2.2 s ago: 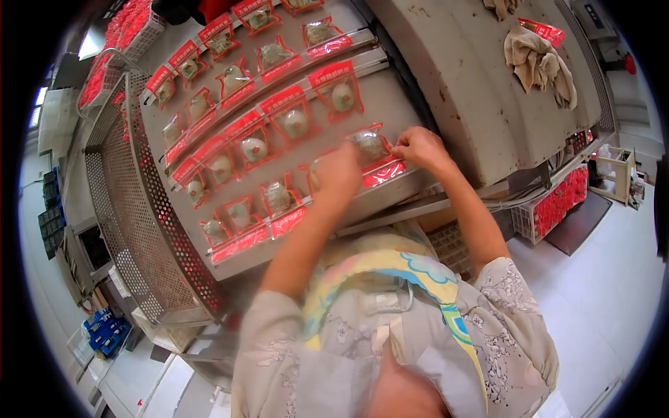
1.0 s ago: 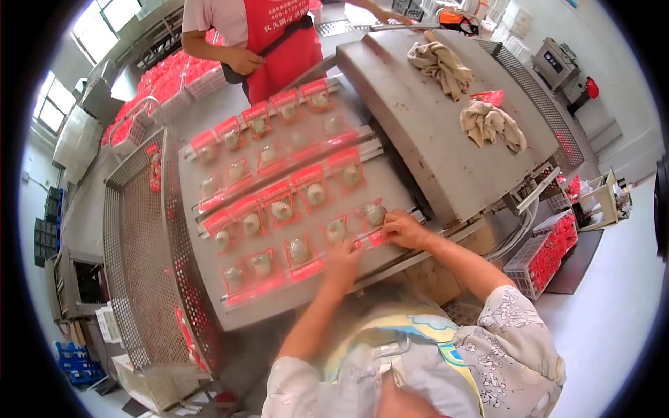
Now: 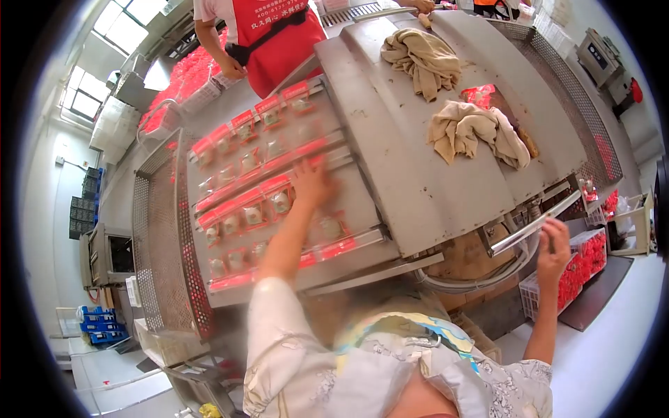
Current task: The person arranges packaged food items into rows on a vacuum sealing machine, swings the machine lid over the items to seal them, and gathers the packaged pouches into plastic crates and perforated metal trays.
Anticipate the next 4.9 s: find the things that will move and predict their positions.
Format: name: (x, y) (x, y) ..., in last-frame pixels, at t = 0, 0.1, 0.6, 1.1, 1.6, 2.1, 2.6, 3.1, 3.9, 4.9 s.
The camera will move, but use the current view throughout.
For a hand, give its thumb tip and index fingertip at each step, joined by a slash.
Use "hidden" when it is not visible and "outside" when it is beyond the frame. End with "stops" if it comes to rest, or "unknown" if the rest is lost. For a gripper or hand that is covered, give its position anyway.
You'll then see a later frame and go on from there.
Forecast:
steel vacuum sealer lid: (444, 120) (444, 120) (446, 113) (420, 114) (296, 160) (270, 199) (265, 195) (283, 184) (291, 165) (291, 165)
bunch of sealed red egg pouches: hidden hidden hidden hidden hidden (488, 179) (488, 179) (488, 179) (498, 170) (548, 139)
left hand: (337, 182)/(323, 154) (334, 178)/(317, 154) (348, 290)/(336, 274) (511, 321)/(528, 270) (290, 371)/(257, 363) (243, 317)/(242, 322) (251, 315)/(244, 316) (322, 302)/(312, 284) (476, 181)/(457, 164) (540, 119)/(541, 125)
right hand: (543, 233)/(545, 224) (558, 220)/(557, 203) (568, 195)/(567, 188) (585, 212)/(587, 208) (433, 313)/(446, 310) (320, 322)/(325, 313) (324, 313)/(326, 309) (386, 339)/(374, 326) (513, 169)/(521, 142) (568, 123)/(555, 130)

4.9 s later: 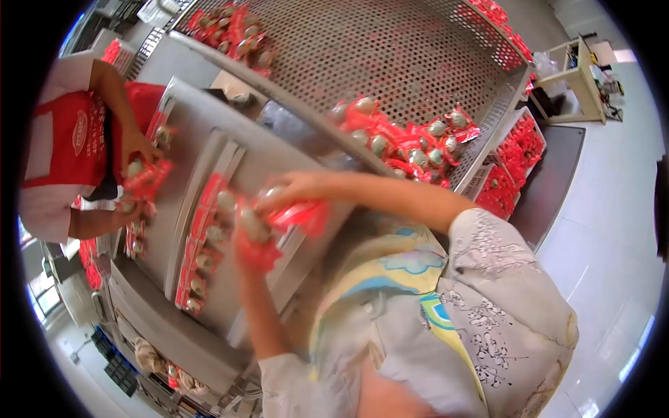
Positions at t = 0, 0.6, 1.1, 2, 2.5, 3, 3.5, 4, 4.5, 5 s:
bunch of sealed red egg pouches: (274, 217) (385, 120) (395, 124) (412, 152) (412, 152) (412, 152) (412, 152) (436, 148) (432, 153) (423, 154)
bunch of sealed red egg pouches: (207, 246) (207, 246) (207, 246) (204, 257) (210, 263) (213, 257) (399, 128) (382, 123) (371, 121) (378, 131)
left hand: (233, 222)/(251, 206) (414, 119)/(401, 95) (421, 150)/(406, 120) (198, 281)/(180, 296) (189, 303)/(193, 288) (188, 283)/(197, 262) (405, 151)/(388, 128) (424, 131)/(398, 111) (402, 150)/(401, 132) (393, 205)/(392, 194)
right hand: (265, 205)/(269, 204) (435, 115)/(444, 102) (445, 123)/(467, 123) (206, 258)/(202, 242) (215, 262)/(209, 244) (204, 257)/(210, 261) (435, 137)/(443, 142) (430, 173)/(436, 158) (439, 183)/(438, 177) (414, 162)/(414, 145)

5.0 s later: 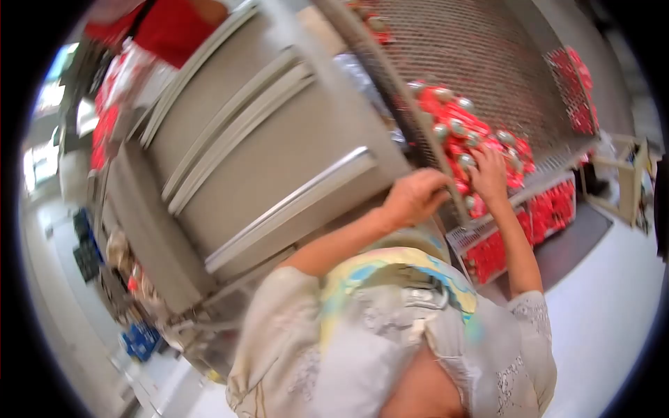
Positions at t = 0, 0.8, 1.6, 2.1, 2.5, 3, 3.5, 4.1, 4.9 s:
left hand: (443, 195)/(447, 184) (279, 275)/(278, 268) (313, 312)/(313, 305) (320, 375)/(316, 372) (319, 359)/(314, 354) (308, 347)/(299, 338) (305, 370)/(297, 369) (317, 396)/(332, 406) (323, 396)/(327, 394)
right hand: (470, 167)/(476, 152) (367, 143)/(382, 121) (318, 281)/(318, 274) (324, 307)/(319, 298) (258, 293)/(256, 281) (247, 202)/(250, 186) (232, 255)/(234, 247) (289, 365)/(286, 365) (292, 402)/(290, 403)

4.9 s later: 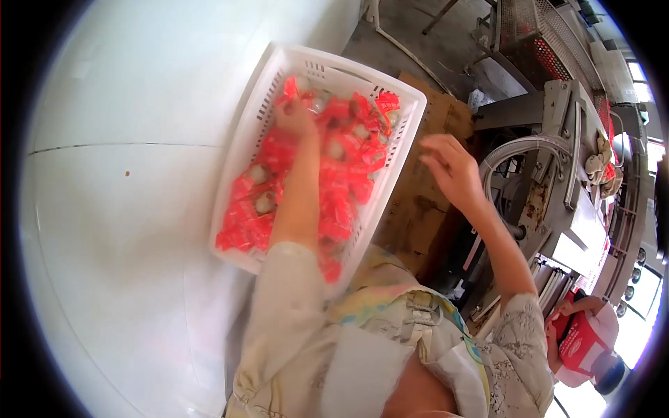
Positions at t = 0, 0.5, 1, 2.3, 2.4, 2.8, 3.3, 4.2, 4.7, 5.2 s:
bunch of unsealed red egg pouches: (329, 120) (329, 119) (325, 127) (333, 92) (330, 79) (301, 87) (483, 114) (513, 359) (504, 355) (510, 345)
left hand: (295, 94)/(291, 101) (302, 108)/(294, 104) (312, 121)/(301, 93) (308, 120)/(300, 109) (312, 117)/(304, 105) (327, 118)/(322, 104) (461, 117)/(458, 92) (514, 351)/(519, 350) (525, 339)/(529, 335) (528, 333)/(544, 329)
right hand: (426, 160)/(427, 146) (382, 116)/(376, 112) (378, 163)/(331, 141) (352, 71)/(357, 67) (352, 58)/(358, 53) (323, 79)/(320, 65) (545, 159)/(556, 156) (512, 371)/(516, 371) (506, 359)/(503, 359) (491, 373)/(487, 363)

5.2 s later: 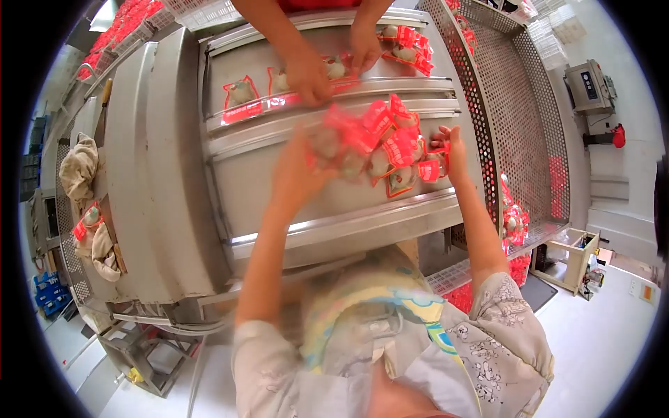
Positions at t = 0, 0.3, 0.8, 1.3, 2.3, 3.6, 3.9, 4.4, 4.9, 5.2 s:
bunch of unsealed red egg pouches: (385, 144) (396, 151) stops
red and clear egg pouch: (322, 155) (293, 178) (271, 176) (277, 174) (258, 164) (254, 161) stops
red and clear egg pouch: hidden hidden (324, 136) (324, 136) (324, 136) (313, 158) (303, 166) (303, 167) (307, 152) (303, 152)
left hand: (335, 170)/(304, 118) (289, 181)/(269, 148) (275, 176)/(270, 148) (267, 171)/(273, 175) (244, 165)/(243, 170) (306, 156)/(309, 152) (291, 163)/(296, 167) (286, 166)/(295, 168) (304, 161)/(291, 152) (314, 174)/(315, 154)
right hand: (455, 125)/(439, 126) (470, 138)/(453, 139) (307, 164)/(301, 151) (282, 165)/(285, 167) (268, 137)/(273, 130) (322, 151)/(323, 151) (310, 157)/(313, 161) (309, 151)/(317, 157) (319, 138)/(321, 144) (318, 129)/(322, 123)

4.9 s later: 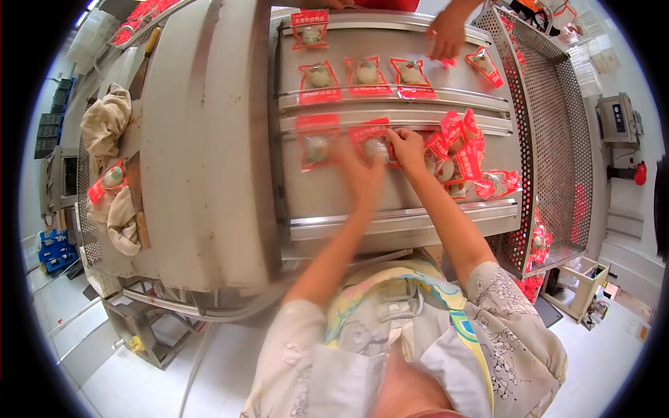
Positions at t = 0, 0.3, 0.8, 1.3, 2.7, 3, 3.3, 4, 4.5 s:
red and clear egg pouch: (428, 157) (428, 157) (428, 157) (429, 166) (394, 216) (341, 202) (326, 193) (328, 201) (322, 207)
left hand: (372, 152)/(358, 140) (379, 166)/(386, 147) (366, 162)/(376, 142) (357, 113)/(353, 97) (387, 221)/(386, 218) (326, 217)/(319, 209) (311, 211)/(303, 202) (328, 234)/(328, 225) (342, 233)/(341, 228)
right hand: (387, 130)/(386, 137) (392, 122)/(397, 116) (378, 112)/(384, 110) (434, 150)/(441, 137) (408, 221)/(410, 227) (359, 211)/(365, 214) (345, 208)/(354, 206) (342, 211)/(349, 208) (396, 191)/(399, 175)

